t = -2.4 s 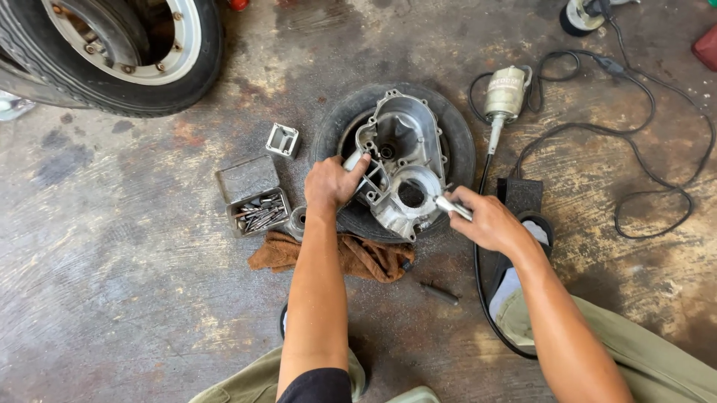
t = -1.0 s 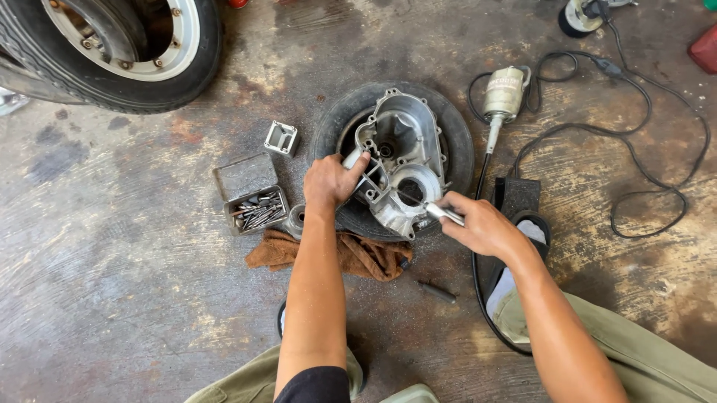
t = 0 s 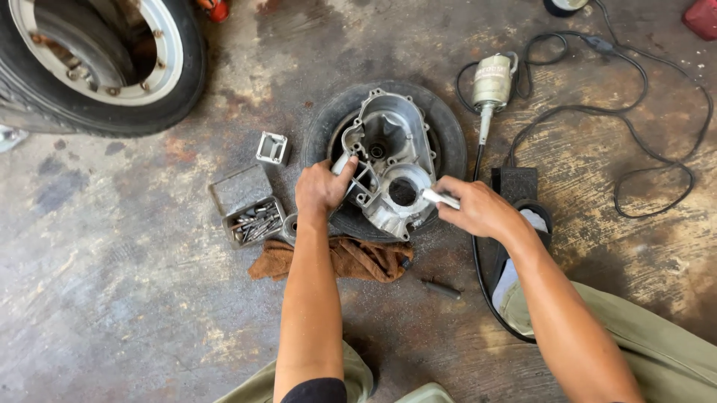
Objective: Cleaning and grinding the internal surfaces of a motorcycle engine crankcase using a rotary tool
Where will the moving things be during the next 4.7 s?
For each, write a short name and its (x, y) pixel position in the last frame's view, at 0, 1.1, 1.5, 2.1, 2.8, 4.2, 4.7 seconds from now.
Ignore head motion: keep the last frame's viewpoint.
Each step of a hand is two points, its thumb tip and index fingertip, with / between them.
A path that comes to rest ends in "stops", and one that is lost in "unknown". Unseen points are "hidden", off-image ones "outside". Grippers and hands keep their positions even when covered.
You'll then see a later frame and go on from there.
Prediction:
rotary tool handpiece with flexible shaft: (441, 199) (481, 174) (467, 195) (443, 216) (440, 210) (422, 214) (434, 218)
left hand: (354, 159)/(335, 176) (355, 162)/(336, 177) (356, 165)/(339, 180) (362, 169)/(340, 182) (365, 169)/(340, 182) (364, 168)/(340, 180) (362, 164)/(339, 176)
right hand: (442, 211)/(435, 199) (486, 183)/(478, 162) (467, 209)/(469, 183) (438, 226)/(441, 210) (437, 219)/(440, 208) (418, 220)/(423, 209) (436, 225)/(438, 210)

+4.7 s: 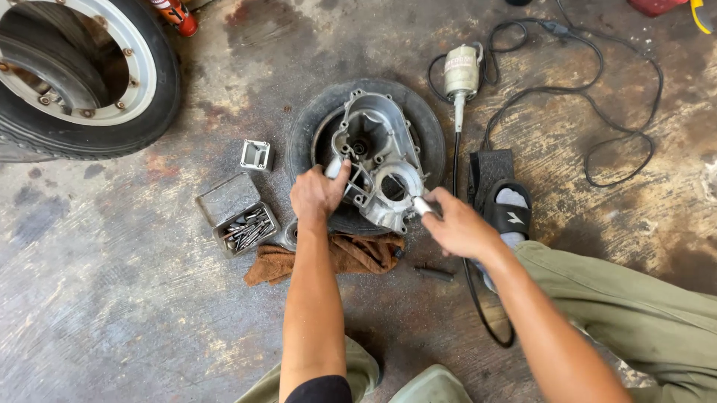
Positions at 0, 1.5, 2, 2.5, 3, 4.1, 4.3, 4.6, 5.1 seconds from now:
silver engine crankcase: (376, 162) (369, 168) (395, 157) (401, 162) (400, 165) (399, 182) stops
rotary tool handpiece with flexible shaft: (426, 209) (440, 156) (463, 174) (462, 184) (450, 186) (437, 251) (436, 250) (433, 254) (431, 258)
left hand: (350, 165)/(328, 180) (335, 169)/(321, 178) (358, 146)/(346, 136) (379, 129)/(363, 123) (376, 207)/(339, 192) (354, 219)/(355, 203) stops
right hand: (429, 215)/(428, 202) (430, 160)/(441, 163) (437, 174)/(446, 170) (435, 188)/(446, 184) (426, 195)/(437, 191) (433, 262)/(430, 239) (433, 258)/(431, 236) (429, 264)/(428, 242) (423, 270)/(423, 247)

